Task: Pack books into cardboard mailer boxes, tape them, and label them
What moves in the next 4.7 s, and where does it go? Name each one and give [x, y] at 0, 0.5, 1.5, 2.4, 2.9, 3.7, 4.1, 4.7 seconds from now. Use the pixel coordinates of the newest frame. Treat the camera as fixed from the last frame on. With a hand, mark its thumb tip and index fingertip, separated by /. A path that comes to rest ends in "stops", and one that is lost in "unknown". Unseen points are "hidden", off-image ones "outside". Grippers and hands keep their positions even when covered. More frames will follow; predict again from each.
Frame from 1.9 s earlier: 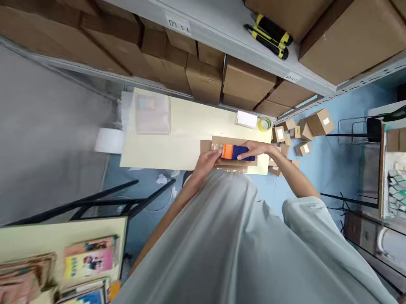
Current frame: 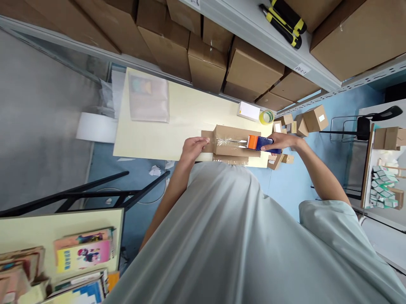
orange and blue tape dispenser: [263, 144] [261, 142] [263, 145] [280, 150] [287, 148] [284, 147] [282, 147] [276, 148]
brown cardboard mailer box: [233, 144] [233, 144] [244, 144] [240, 144] [244, 145] stops
left hand: [210, 139]/[209, 142] [214, 140]/[212, 141] [249, 158]/[239, 129] [245, 155]/[241, 132] [243, 151]/[240, 132] [241, 151]/[236, 132] stops
right hand: [261, 153]/[271, 152] [259, 151]/[268, 150] [259, 153]/[265, 152] [271, 157]/[282, 159] [284, 154]/[290, 155] [283, 153]/[285, 154] [282, 152]/[283, 153] [272, 153]/[279, 155]

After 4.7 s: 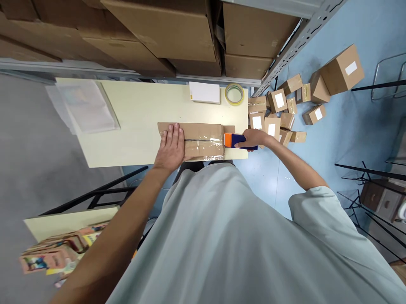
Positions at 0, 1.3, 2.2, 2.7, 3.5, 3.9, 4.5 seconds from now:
orange and blue tape dispenser: [239, 141] outside outside stops
brown cardboard mailer box: [197, 142] [179, 151] [180, 150] [187, 147] [137, 127] [153, 129] [149, 129]
left hand: [192, 151]/[182, 128] [175, 163]/[179, 134] [174, 153]/[177, 134] [165, 145]/[162, 129] [106, 127]/[113, 123] [137, 125]/[132, 122] [123, 124]/[113, 109]
right hand: [233, 149]/[246, 149] outside [174, 151]/[202, 136] [204, 137]/[219, 132] [139, 118]/[166, 108] [168, 121]/[193, 114] [170, 124]/[186, 111]

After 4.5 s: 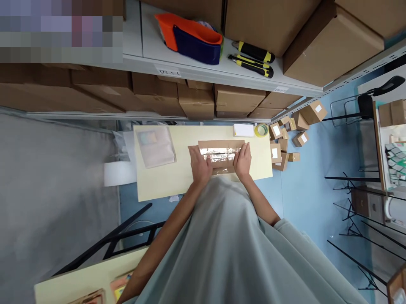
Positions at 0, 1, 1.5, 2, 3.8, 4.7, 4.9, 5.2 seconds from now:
left hand: [208, 154]/[196, 146] [222, 168]/[219, 154] unknown
right hand: [237, 152]/[243, 142] [236, 151]/[244, 146] [226, 147]/[242, 140] [240, 148]/[244, 139] [239, 152]/[239, 150] [239, 156]/[240, 154] [241, 144]/[238, 147] [249, 151]/[244, 152]

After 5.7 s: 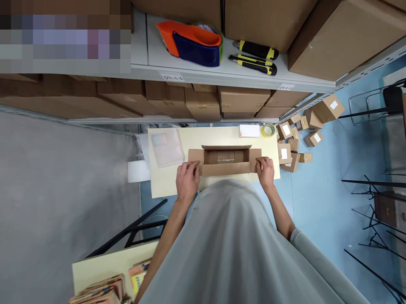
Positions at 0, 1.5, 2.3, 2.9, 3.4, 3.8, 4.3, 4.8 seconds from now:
brown cardboard mailer box: [226, 160] [224, 157] [212, 162] stops
book wrapped in white foam: [167, 149] [167, 149] [167, 149] [165, 147] [154, 149] [173, 167] [228, 176] [234, 174]
left hand: [198, 168]/[199, 161] [212, 174]/[199, 155] [194, 177]/[184, 163] [160, 156]/[155, 151] [150, 151]/[153, 150] [147, 164]/[158, 161] [214, 175]/[215, 173] [225, 175]/[221, 167]
right hand: [258, 162]/[255, 158] [243, 143]/[238, 142] [224, 146]/[226, 136] [173, 152]/[175, 150] [146, 151]/[151, 147] [171, 170]/[177, 164] [229, 178]/[230, 170] [235, 176]/[237, 168]

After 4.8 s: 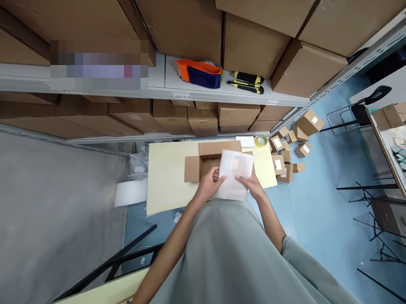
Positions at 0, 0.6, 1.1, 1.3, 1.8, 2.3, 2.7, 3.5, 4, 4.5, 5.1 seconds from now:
brown cardboard mailer box: [214, 165] [214, 165] [214, 165] [214, 165] [214, 165] [223, 168] [224, 169] [223, 164] [224, 169] [218, 163] [217, 163]
book wrapped in white foam: [234, 175] [223, 164] [215, 162] [216, 167] [219, 170] [224, 165] [224, 165] [224, 165] hidden hidden hidden
left hand: [226, 177]/[222, 170] [217, 168]/[209, 166] [190, 175]/[183, 168] [190, 174]/[184, 168] [189, 175]/[184, 169] [200, 173]/[195, 173] [211, 190]/[208, 176] [206, 168]/[195, 148] [204, 173]/[204, 170] [199, 166]/[199, 165] [197, 164]/[197, 165]
right hand: [235, 176]/[236, 170] [220, 165]/[226, 159] [222, 165]/[220, 158] [223, 170]/[220, 164] [226, 170]/[226, 165] [250, 166]/[252, 169] [249, 181]/[241, 173] [239, 165]/[244, 149] [242, 170]/[241, 166] [237, 162]/[236, 160] [204, 90]/[207, 80]

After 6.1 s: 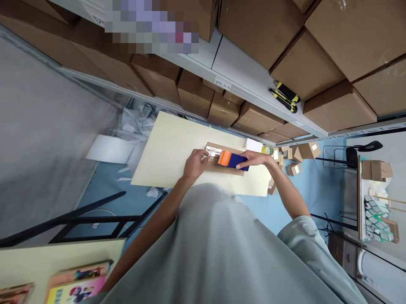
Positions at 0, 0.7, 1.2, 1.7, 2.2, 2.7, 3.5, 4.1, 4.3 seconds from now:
orange and blue tape dispenser: [233, 160] [235, 164] [234, 164] [238, 162] [231, 161] [231, 161] [234, 161] [269, 166] [267, 167]
left hand: [207, 158]/[208, 156] [224, 160]/[220, 161] [219, 160]/[217, 161] [192, 155]/[194, 155] [196, 154]/[195, 156] [205, 157]/[198, 159] [221, 173]/[211, 146] stops
right hand: [237, 169]/[241, 168] [238, 173]/[241, 171] [236, 174]/[240, 171] [241, 173]/[244, 171] [232, 169]/[239, 170] [231, 171]/[238, 170] [231, 170]/[237, 166] [271, 173]/[270, 174] [265, 174]/[267, 173]

